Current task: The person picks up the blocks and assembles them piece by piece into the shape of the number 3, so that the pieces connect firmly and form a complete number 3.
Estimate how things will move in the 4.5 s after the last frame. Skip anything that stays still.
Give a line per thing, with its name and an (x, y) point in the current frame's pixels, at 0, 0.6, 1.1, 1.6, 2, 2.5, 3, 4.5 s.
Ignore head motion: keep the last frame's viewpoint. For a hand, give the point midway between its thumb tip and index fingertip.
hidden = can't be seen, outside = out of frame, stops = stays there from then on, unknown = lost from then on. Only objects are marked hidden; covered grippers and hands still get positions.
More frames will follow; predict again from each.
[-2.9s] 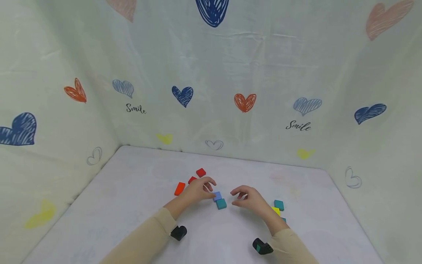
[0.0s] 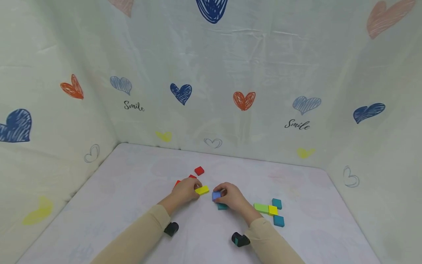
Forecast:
long yellow block: (202, 191) (203, 189) (213, 186) (229, 185) (238, 186) (250, 192) (258, 192) (260, 190)
light blue square block: (216, 195) (219, 195) (229, 192) (247, 190) (260, 190) (275, 190) stops
left hand: (198, 194) (198, 193) (207, 189) (223, 189) (233, 190) (245, 195) (253, 195) (252, 192)
right hand: (212, 198) (215, 196) (225, 194) (243, 193) (257, 192) (272, 193) (276, 194) (277, 193)

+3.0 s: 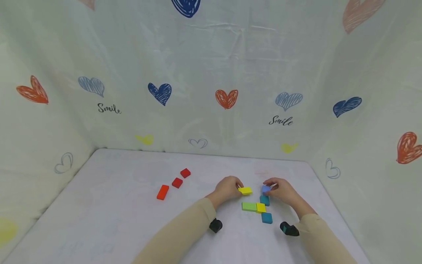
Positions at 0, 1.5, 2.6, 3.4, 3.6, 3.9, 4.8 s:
long yellow block: (245, 191) (247, 189) (249, 185) stops
left hand: (240, 194) (239, 191) (241, 188) (243, 187) (243, 188) (243, 187) (230, 185)
right hand: (263, 191) (264, 190) (263, 191) (263, 191) (264, 191) (264, 191) (244, 186)

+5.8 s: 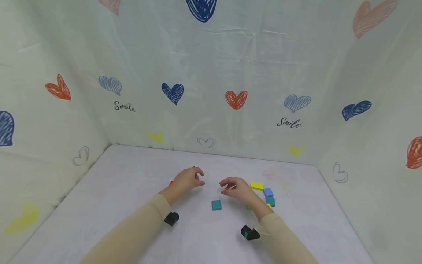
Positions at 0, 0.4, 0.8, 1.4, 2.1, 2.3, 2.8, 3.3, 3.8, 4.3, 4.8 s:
red square block: (185, 179) (185, 179) (186, 179) (186, 179) (192, 178) (197, 178) (211, 179) (227, 181) (235, 184) (242, 184) (245, 183)
left hand: (201, 182) (189, 180) (184, 181) (183, 182) (190, 180) (196, 181) (211, 181) (227, 184) (235, 186) (242, 187) (244, 185)
right hand: (219, 189) (211, 191) (206, 193) (205, 193) (209, 192) (211, 190) (224, 188) (236, 187) (249, 187) (261, 188) (264, 189)

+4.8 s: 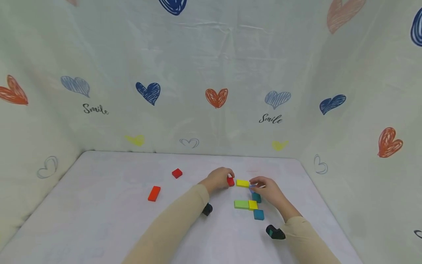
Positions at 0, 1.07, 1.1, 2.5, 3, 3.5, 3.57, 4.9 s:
left hand: (229, 184) (227, 183) (227, 182) (228, 184) (227, 182) (218, 184) (216, 184) (169, 194)
right hand: (249, 187) (251, 187) (251, 187) (252, 188) (251, 186) (238, 185) (236, 186) (203, 202)

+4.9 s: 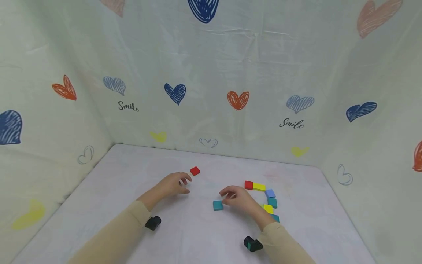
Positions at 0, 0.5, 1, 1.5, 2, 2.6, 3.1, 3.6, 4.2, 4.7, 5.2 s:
long orange-red block: hidden (173, 186) (173, 187) (174, 187) (174, 187) (173, 187) (180, 190) (195, 197) (219, 206) (235, 215) (245, 223)
teal square block: (218, 205) (217, 205) (217, 205) (217, 205) (218, 204) (222, 205) (229, 208) (239, 214) (257, 223) (269, 231) (276, 233)
left hand: (188, 189) (175, 190) (172, 191) (173, 191) (169, 191) (166, 192) (174, 195) (190, 201) (213, 211) (228, 219) (238, 226)
right hand: (219, 200) (217, 205) (216, 207) (216, 207) (216, 206) (221, 207) (229, 211) (239, 217) (257, 227) (270, 236) (277, 238)

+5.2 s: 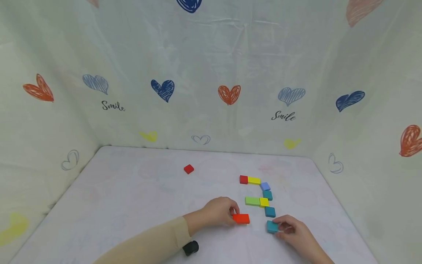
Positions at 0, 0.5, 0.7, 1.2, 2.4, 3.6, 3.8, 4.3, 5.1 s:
long orange-red block: (241, 219) (246, 219) (248, 219) (248, 221) (249, 222) (253, 225) (254, 225) (256, 228) (257, 227)
left hand: (235, 223) (241, 223) (242, 223) (243, 224) (242, 224) (246, 228) (247, 229) stops

